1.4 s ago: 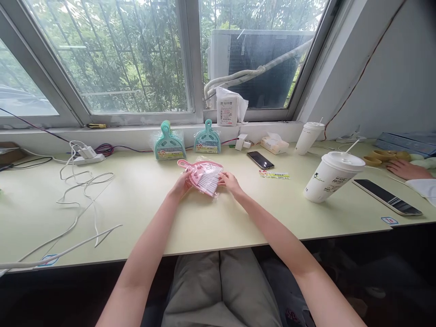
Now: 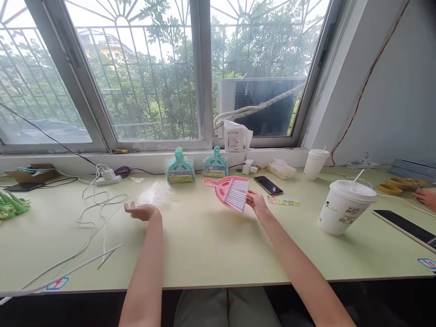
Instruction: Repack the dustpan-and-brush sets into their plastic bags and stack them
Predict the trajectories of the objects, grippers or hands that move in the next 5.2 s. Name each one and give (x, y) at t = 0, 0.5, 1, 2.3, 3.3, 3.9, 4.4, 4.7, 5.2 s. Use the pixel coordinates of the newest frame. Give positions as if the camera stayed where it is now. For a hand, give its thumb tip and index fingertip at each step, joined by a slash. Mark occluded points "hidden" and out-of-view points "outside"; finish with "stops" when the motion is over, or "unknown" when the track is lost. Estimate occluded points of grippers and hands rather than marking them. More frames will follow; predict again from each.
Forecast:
pink dustpan: (230, 192) (220, 195) (224, 201) (213, 210) (219, 212) (240, 214) stops
pink hand brush: (231, 193) (220, 198) (227, 202) (254, 211) (247, 211) (238, 211) stops
right hand: (245, 193)/(244, 189) (233, 198)/(232, 196) (226, 198)/(229, 195) (247, 202)/(251, 203) (242, 199)/(244, 199) (232, 206)/(233, 206) stops

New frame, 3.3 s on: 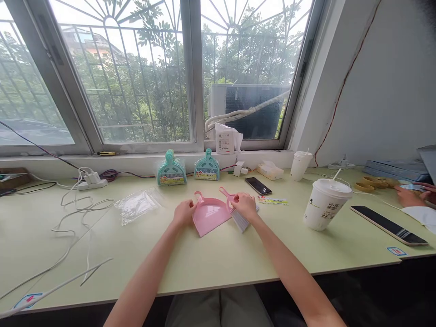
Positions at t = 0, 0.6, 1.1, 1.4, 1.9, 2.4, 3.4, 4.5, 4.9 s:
pink dustpan: (211, 214) (231, 216) (230, 215) (230, 215) (230, 213) (228, 214) (223, 213) (204, 198) (205, 199)
pink hand brush: (238, 213) (230, 213) (228, 213) (229, 213) (229, 212) (227, 213) (224, 214) (204, 198) (205, 199)
colorful paper label: (273, 201) (273, 201) (273, 201) (273, 201) (273, 201) (273, 201) (273, 201) (224, 206) (224, 205)
left hand: (197, 203)/(193, 211) (208, 209)/(213, 204) (207, 211)/(214, 208) (206, 211)/(214, 207) (207, 211)/(213, 207) (207, 213)/(216, 209) (214, 202)/(215, 197) (199, 199)/(198, 194) (200, 199)/(198, 195)
right hand: (233, 201)/(235, 201) (223, 208)/(224, 208) (221, 209)/(222, 209) (221, 210)/(222, 210) (221, 210)/(222, 209) (216, 212)/(216, 212) (221, 200)/(224, 200) (226, 210)/(224, 207) (222, 210)/(223, 204)

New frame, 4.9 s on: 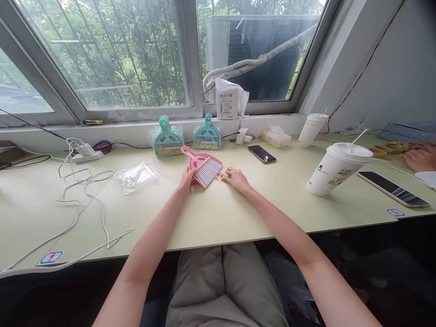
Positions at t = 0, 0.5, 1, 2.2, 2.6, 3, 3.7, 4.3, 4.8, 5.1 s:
pink dustpan: (204, 168) (211, 167) (212, 165) (214, 164) (219, 165) (219, 167) (218, 171) (219, 164) (219, 159) (218, 158)
pink hand brush: (204, 168) (211, 168) (211, 165) (213, 164) (219, 164) (218, 166) (218, 170) (219, 163) (218, 159) (218, 158)
colorful paper label: (225, 174) (232, 157) (216, 168) (221, 170) (226, 169) (226, 170) (225, 173) (227, 168) (224, 166) (223, 165)
clear plastic bag: (138, 176) (138, 176) (138, 176) (138, 176) (138, 176) (173, 168) (175, 163) (196, 155) (209, 155) (210, 154)
left hand: (199, 169)/(197, 164) (208, 169)/(206, 163) (209, 174)/(204, 165) (214, 177)/(210, 164) (166, 172)/(162, 163) (184, 177)/(188, 174) (180, 167)/(187, 163) (198, 162)/(175, 151) (212, 170)/(214, 162) (211, 168)/(216, 165)
right hand: (222, 178)/(224, 173) (232, 159)/(234, 151) (212, 177)/(211, 165) (220, 172)/(222, 167) (226, 171)/(228, 166) (226, 171)/(226, 166) (226, 173)/(226, 170) (225, 170)/(226, 166) stops

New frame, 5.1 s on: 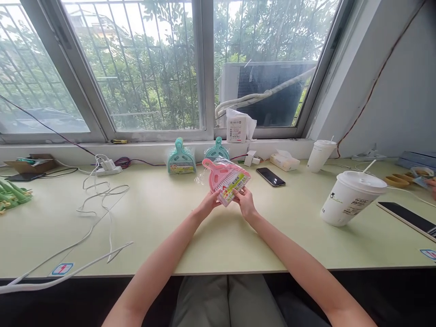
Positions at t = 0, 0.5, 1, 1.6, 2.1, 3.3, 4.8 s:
pink dustpan: (228, 179) (224, 182) (218, 189) (219, 187) (223, 184) (228, 180) (227, 181)
pink hand brush: (228, 179) (223, 182) (218, 188) (219, 186) (223, 183) (227, 179) (226, 181)
colorful paper label: (233, 187) (229, 190) (226, 193) (229, 190) (232, 189) stops
clear plastic bag: (221, 175) (221, 181) (216, 187) (216, 186) (218, 184) (223, 179) (225, 183)
left hand: (221, 189)/(225, 185) (214, 184)/(211, 181) (217, 194)/(222, 193) (221, 196)/(225, 182) (224, 197)/(229, 189) (211, 182)/(205, 179) (226, 193)/(223, 182)
right hand: (232, 188)/(234, 186) (228, 191)/(231, 187) (224, 195)/(226, 190) (225, 194)/(228, 190) (228, 192)/(230, 188) (234, 188)/(236, 185) (229, 193)/(232, 187)

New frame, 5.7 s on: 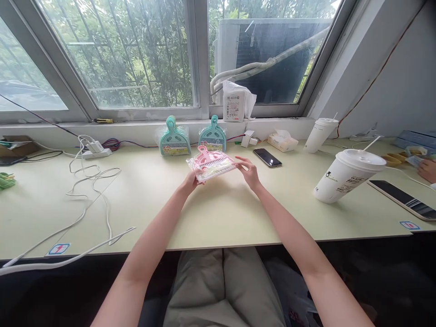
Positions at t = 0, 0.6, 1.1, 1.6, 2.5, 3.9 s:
pink dustpan: (213, 164) (218, 173) (214, 162) (174, 153) (169, 144) (175, 145)
pink hand brush: (213, 163) (218, 172) (215, 161) (175, 153) (169, 143) (175, 144)
colorful paper label: (216, 170) (220, 178) (215, 170) (174, 160) (171, 150) (177, 152)
clear plastic bag: (212, 165) (217, 173) (215, 163) (175, 154) (169, 144) (175, 145)
teal dustpan: (213, 138) (213, 138) (213, 138) (213, 138) (209, 138) (219, 176)
teal hand brush: (213, 137) (213, 137) (213, 137) (213, 137) (209, 137) (218, 175)
colorful paper label: (213, 146) (213, 146) (213, 146) (213, 146) (209, 146) (222, 183)
clear plastic bag: (213, 140) (213, 140) (213, 140) (213, 140) (207, 139) (219, 176)
left hand: (205, 172)/(208, 170) (211, 172)/(216, 176) (202, 174)/(198, 157) (167, 163)/(165, 156) (175, 160)/(176, 153) (212, 172)/(211, 167)
right hand: (236, 165)/(233, 165) (235, 175)/(236, 169) (232, 169)/(233, 165) (196, 161)/(193, 157) (197, 143)/(200, 140) (231, 172)/(229, 173)

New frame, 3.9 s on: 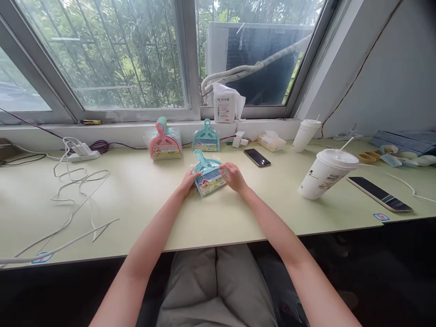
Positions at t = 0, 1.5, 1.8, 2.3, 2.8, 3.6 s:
teal dustpan: (210, 177) (230, 157) (225, 160) (208, 172) (215, 180) (221, 187)
teal hand brush: (209, 176) (230, 157) (225, 160) (208, 173) (214, 181) (215, 182)
colorful paper label: (213, 184) (239, 163) (234, 165) (227, 174) (294, 174) (294, 174)
clear plastic bag: (210, 178) (152, 154) (146, 175) stops
left hand: (203, 173)/(202, 168) (139, 170)/(142, 169) (138, 164)/(133, 159) (195, 167)/(199, 172) (202, 171)/(204, 178) (208, 171)/(213, 169)
right hand: (222, 173)/(219, 174) (241, 161)/(244, 159) (235, 163)/(238, 161) (230, 172)/(229, 173) (253, 160)/(249, 157) (219, 171)/(219, 176)

